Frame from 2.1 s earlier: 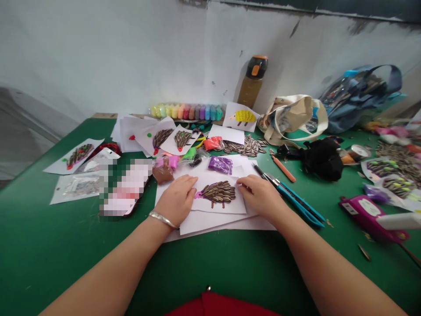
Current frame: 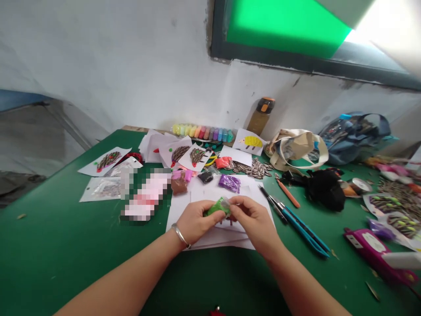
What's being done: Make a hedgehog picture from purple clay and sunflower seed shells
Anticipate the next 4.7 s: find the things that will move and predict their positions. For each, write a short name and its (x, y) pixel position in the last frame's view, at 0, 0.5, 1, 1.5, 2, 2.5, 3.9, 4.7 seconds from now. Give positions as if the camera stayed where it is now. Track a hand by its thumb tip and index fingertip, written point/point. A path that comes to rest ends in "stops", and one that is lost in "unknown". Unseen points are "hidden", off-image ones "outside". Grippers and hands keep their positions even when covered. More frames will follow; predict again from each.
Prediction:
bag of green clay: (218, 207) (218, 209) (219, 211) (217, 215) (218, 216) (217, 217) (214, 209) (207, 206)
left hand: (224, 212)/(223, 217) (225, 213)/(224, 218) (225, 215)/(225, 219) (228, 216)/(226, 219) (227, 210)/(222, 220) (227, 210)/(221, 220) (221, 198)/(217, 208) (219, 200)/(215, 205)
right hand: (231, 206)/(231, 204) (232, 209)/(229, 210) (233, 215)/(232, 217) (235, 218)/(229, 221) (231, 219)/(227, 222) (230, 217)/(226, 219) (223, 212)/(218, 212) (219, 209)/(215, 213)

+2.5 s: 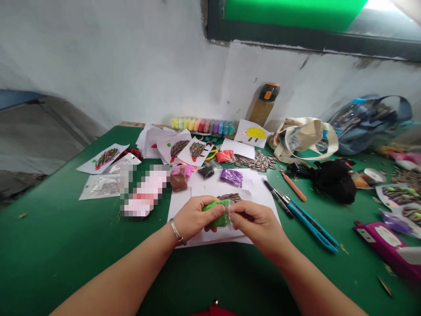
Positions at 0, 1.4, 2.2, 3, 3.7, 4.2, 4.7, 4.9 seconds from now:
bag of green clay: (218, 213) (214, 205) (206, 203) (208, 204) (205, 198) (207, 197) (206, 195) (202, 189)
left hand: (227, 206)/(221, 216) (220, 193)/(217, 204) (218, 196)/(215, 201) (220, 197)/(219, 199) (216, 189)/(214, 195) (216, 189)/(213, 193) (212, 183)/(207, 190) (205, 178)/(203, 182)
right hand: (230, 214)/(227, 215) (223, 208)/(217, 209) (219, 205)/(215, 209) (222, 212)/(219, 214) (220, 202)/(215, 198) (226, 198)/(220, 197) (243, 180)/(239, 184) (252, 176)/(249, 178)

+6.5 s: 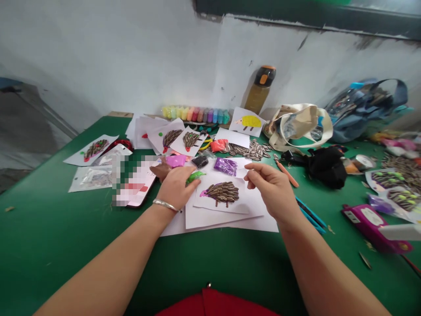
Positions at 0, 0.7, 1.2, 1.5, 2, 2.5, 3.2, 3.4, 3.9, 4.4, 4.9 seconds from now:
left hand: (198, 179)/(197, 169) (198, 186)/(207, 185) (196, 196)/(207, 196) (193, 198)/(206, 198) (191, 197)/(206, 196) (195, 185)/(207, 181) (192, 178)/(203, 175) (192, 179)/(203, 174) (211, 186)/(212, 177) (233, 171)/(231, 171) (237, 171)/(231, 174)
right hand: (249, 172)/(244, 168) (247, 174)/(242, 175) (248, 173)/(243, 175) (249, 173)/(244, 175) (250, 173)/(244, 173) (248, 173)/(245, 169) (245, 176)/(245, 182) (244, 178)/(241, 174) (231, 182)/(227, 180) (229, 173)/(224, 168) (235, 174)/(229, 174)

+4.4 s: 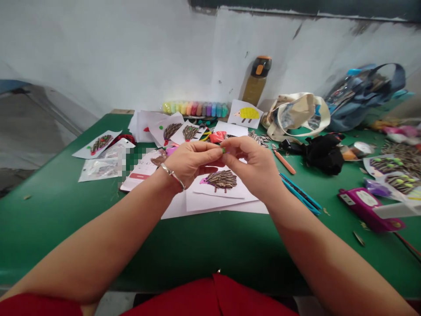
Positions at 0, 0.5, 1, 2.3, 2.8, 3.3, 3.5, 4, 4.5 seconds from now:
left hand: (226, 151)/(225, 153) (230, 152)/(225, 157) (232, 152)/(226, 161) (227, 160)/(223, 166) (225, 157)/(221, 163) (227, 159)/(223, 166) (227, 161)/(223, 167) (226, 159)/(222, 166) (226, 164)/(222, 169)
right hand: (223, 155)/(218, 150) (229, 156)/(223, 157) (230, 158)/(224, 159) (227, 165)/(222, 166) (227, 162)/(222, 156) (228, 165)/(222, 164) (227, 166)/(222, 166) (227, 164)/(221, 163) (228, 167)/(223, 169)

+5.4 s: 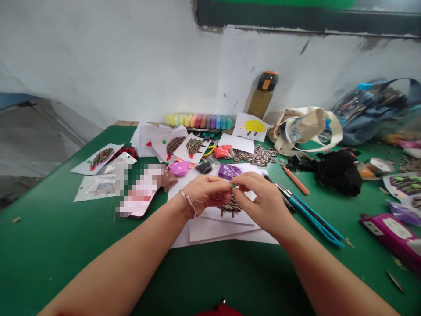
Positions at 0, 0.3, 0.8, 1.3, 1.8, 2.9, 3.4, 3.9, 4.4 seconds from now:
left hand: (236, 184)/(231, 193) (236, 190)/(232, 196) (236, 186)/(231, 192) (232, 191)/(229, 194) (235, 191)/(230, 192) (231, 177)/(225, 177) (231, 178)/(227, 179) (228, 177)/(226, 177) (231, 175)/(222, 182)
right hand: (236, 190)/(230, 188) (236, 193)/(234, 198) (235, 189)/(230, 192) (239, 193)/(238, 199) (237, 193)/(233, 196) (241, 185)/(234, 186) (248, 181)/(238, 180) (248, 182)/(241, 181) (244, 183)/(243, 186)

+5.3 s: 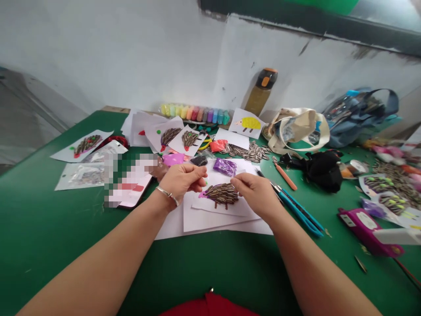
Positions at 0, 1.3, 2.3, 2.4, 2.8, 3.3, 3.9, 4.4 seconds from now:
left hand: (212, 168)/(206, 176) (214, 173)/(210, 178) (215, 175)/(211, 180) (215, 175)/(211, 180) (216, 177)/(214, 177) (232, 186)/(230, 178) (216, 171)/(214, 173) (217, 189)/(219, 182)
right hand: (234, 179)/(233, 186) (232, 184)/(223, 181) (233, 184)/(225, 182) (233, 184)/(225, 182) (237, 181)/(228, 180) (225, 192)/(219, 193) (245, 186)/(238, 188) (242, 192)/(238, 198)

